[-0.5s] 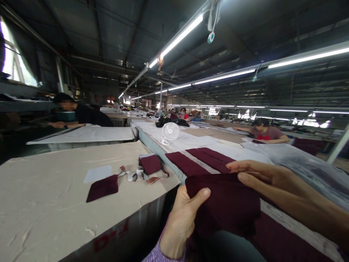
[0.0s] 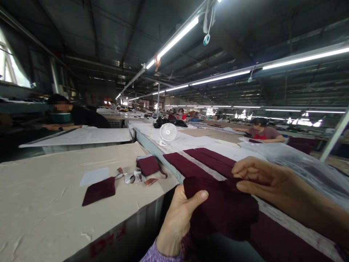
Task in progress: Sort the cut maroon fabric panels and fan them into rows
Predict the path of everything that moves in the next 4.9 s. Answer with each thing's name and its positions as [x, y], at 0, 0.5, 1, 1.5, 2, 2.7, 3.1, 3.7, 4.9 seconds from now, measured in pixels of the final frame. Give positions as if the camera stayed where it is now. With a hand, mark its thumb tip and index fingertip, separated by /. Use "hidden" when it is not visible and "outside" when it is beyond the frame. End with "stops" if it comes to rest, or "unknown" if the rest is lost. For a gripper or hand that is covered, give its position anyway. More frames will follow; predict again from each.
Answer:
stack of maroon fabric panels: [222, 207] [223, 211] [226, 213] [226, 215] [220, 204] [217, 201] [214, 194] [214, 191] [231, 210]
left hand: [210, 191]/[209, 190] [211, 193]/[210, 190] [214, 197]/[213, 194] [215, 197]/[214, 193] [211, 189]/[211, 187] [206, 180]/[203, 180] [207, 179]/[204, 178] [206, 179]/[206, 181] [201, 189]/[209, 172]
right hand: [231, 185]/[232, 178] [233, 192]/[239, 188] [231, 193]/[253, 208] [235, 194]/[226, 189] [234, 212]/[227, 194] [227, 189]/[232, 191] [242, 186]/[231, 190] [226, 185]/[223, 178] unknown

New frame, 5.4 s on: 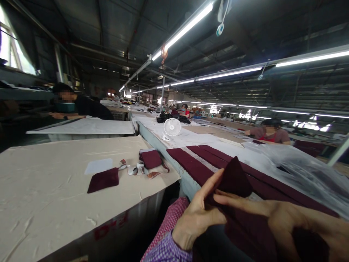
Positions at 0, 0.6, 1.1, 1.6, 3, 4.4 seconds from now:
stack of maroon fabric panels: [243, 215] [228, 209] [229, 203] [227, 198] [217, 195] [226, 206]
left hand: [230, 215]/[222, 175] [216, 180]/[216, 178] [220, 191]/[220, 195] [203, 183]/[206, 175] [203, 177]/[203, 173] [222, 189]/[225, 187]
right hand: outside [227, 203]/[232, 209] [227, 190]/[236, 193] [226, 183]/[236, 189] [238, 178]/[233, 172] [230, 189]/[222, 180]

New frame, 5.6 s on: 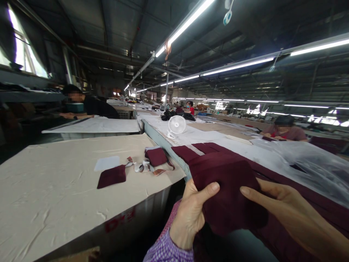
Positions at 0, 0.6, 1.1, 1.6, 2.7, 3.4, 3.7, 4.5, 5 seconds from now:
stack of maroon fabric panels: [228, 195] [221, 193] [224, 196] [229, 198] [229, 198] [227, 200] [221, 196] [221, 196] [242, 198]
left hand: [221, 184]/[216, 174] [218, 181]/[216, 174] [218, 186]/[216, 178] [215, 176]/[217, 175] [220, 183]/[217, 175] [221, 187]/[219, 179] [214, 180]/[210, 171] [213, 180]/[209, 172] [235, 189]/[228, 181]
right hand: [236, 189]/[240, 199] [231, 194]/[227, 189] [239, 186]/[233, 172] [234, 192]/[238, 190] unknown

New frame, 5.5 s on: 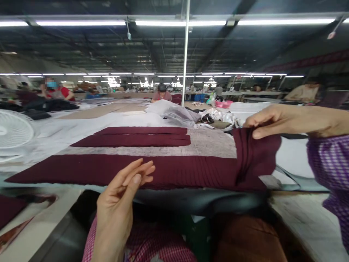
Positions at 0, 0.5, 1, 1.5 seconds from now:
stack of maroon fabric panels: [199, 180] [252, 175] stops
left hand: [142, 171]/[141, 160] [161, 171]/[161, 164] [192, 175]/[199, 172] [242, 189]/[243, 175]

